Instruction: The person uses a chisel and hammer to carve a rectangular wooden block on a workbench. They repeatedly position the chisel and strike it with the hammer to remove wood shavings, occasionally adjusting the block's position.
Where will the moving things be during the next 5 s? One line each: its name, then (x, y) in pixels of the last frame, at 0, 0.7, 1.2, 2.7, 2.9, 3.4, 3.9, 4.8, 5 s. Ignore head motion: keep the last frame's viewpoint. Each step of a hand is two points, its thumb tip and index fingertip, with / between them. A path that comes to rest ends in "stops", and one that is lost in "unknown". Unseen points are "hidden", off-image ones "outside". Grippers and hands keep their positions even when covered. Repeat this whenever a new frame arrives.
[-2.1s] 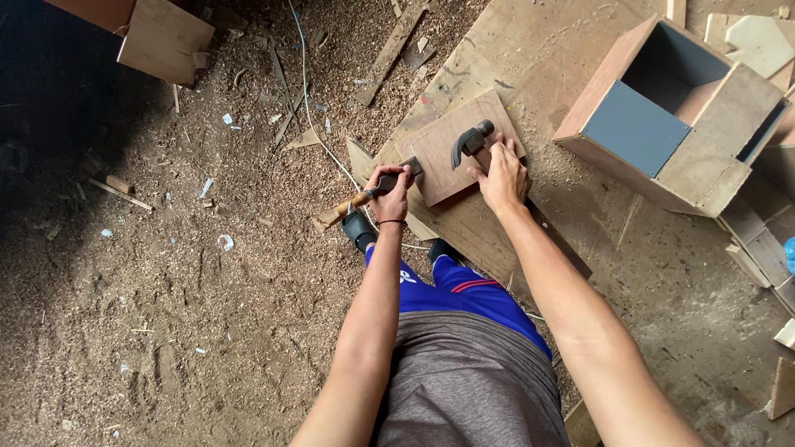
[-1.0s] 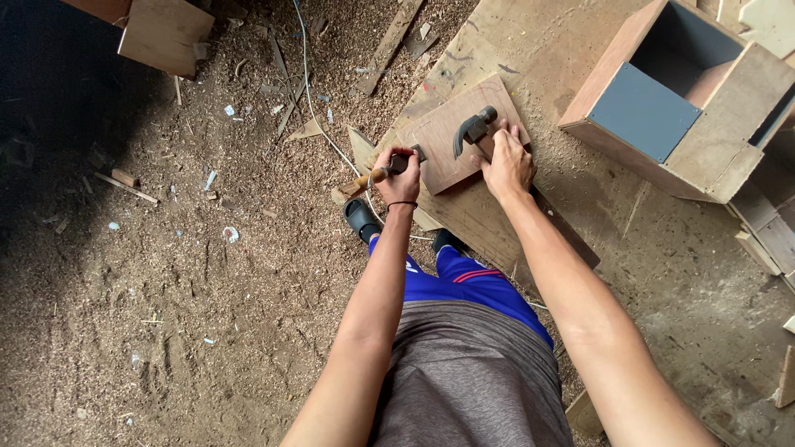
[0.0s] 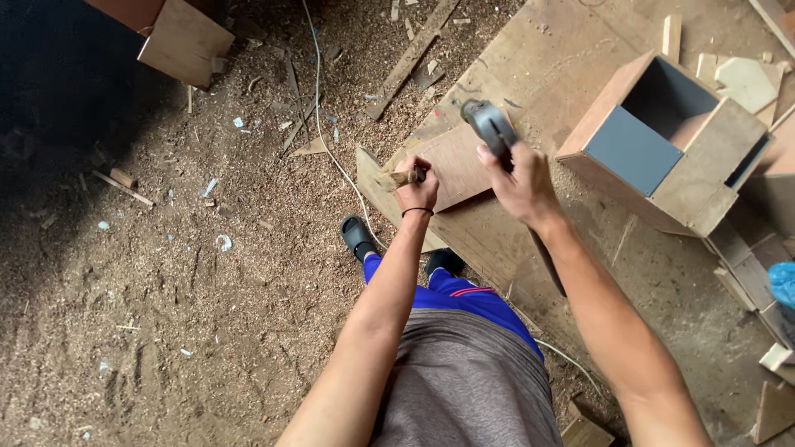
claw hammer: (498, 143) (454, 174) (451, 164) (528, 175) (467, 163) (513, 141) (501, 159) stops
wooden-handled chisel: (404, 178) (426, 164) (429, 159) (435, 156) (437, 159) (401, 176) (379, 186) (381, 192) (383, 191)
rectangular wooden block: (457, 164) (457, 164) (457, 164) (457, 164) (457, 164) (457, 164) (472, 165) (476, 151) (477, 152)
right hand: (484, 153)/(490, 161) (448, 183)/(457, 166) (460, 181)/(468, 161) (492, 190)/(514, 167) (466, 182)/(475, 152) (489, 156)/(507, 157) (478, 184)/(519, 148) stops

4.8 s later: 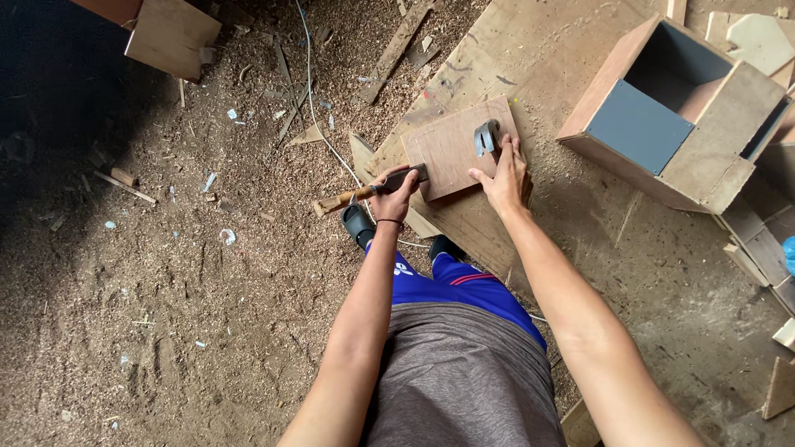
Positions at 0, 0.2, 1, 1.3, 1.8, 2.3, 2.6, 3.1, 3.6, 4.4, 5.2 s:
claw hammer: (491, 144) (491, 146) (484, 147) (482, 146) (481, 148) (481, 147) (481, 137) (435, 152) (451, 137) (438, 154) (436, 170)
wooden-handled chisel: (373, 190) (375, 189) (381, 186) (384, 182) (385, 182) (389, 179) (394, 178) (393, 170) (391, 171) (396, 166) (410, 161)
rectangular wooden block: (460, 148) (463, 148) (470, 147) (466, 150) (466, 157) (455, 168) (405, 247) stops
right hand: (471, 172)/(511, 134) (469, 172)/(510, 133) (470, 173)/(508, 135) (469, 174)/(502, 143) (469, 174)/(503, 142) (468, 176)/(500, 148) (469, 142)/(483, 150) (427, 172)/(439, 157) (444, 156)/(446, 145) (433, 175)/(428, 158) (433, 187)/(431, 158)

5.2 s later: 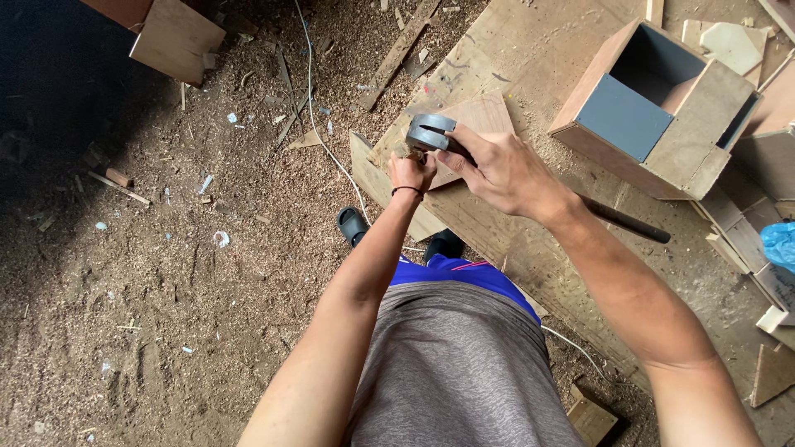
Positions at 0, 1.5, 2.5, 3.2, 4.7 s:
claw hammer: (447, 142) (475, 134) (456, 133) (433, 156) (499, 161)
wooden-handled chisel: (414, 154) (380, 175) (396, 167) (421, 160) (434, 151)
right hand: (444, 156)/(442, 132) (471, 149)/(469, 134) (455, 149)/(452, 132) (448, 169)/(443, 141) (499, 165)/(485, 159)

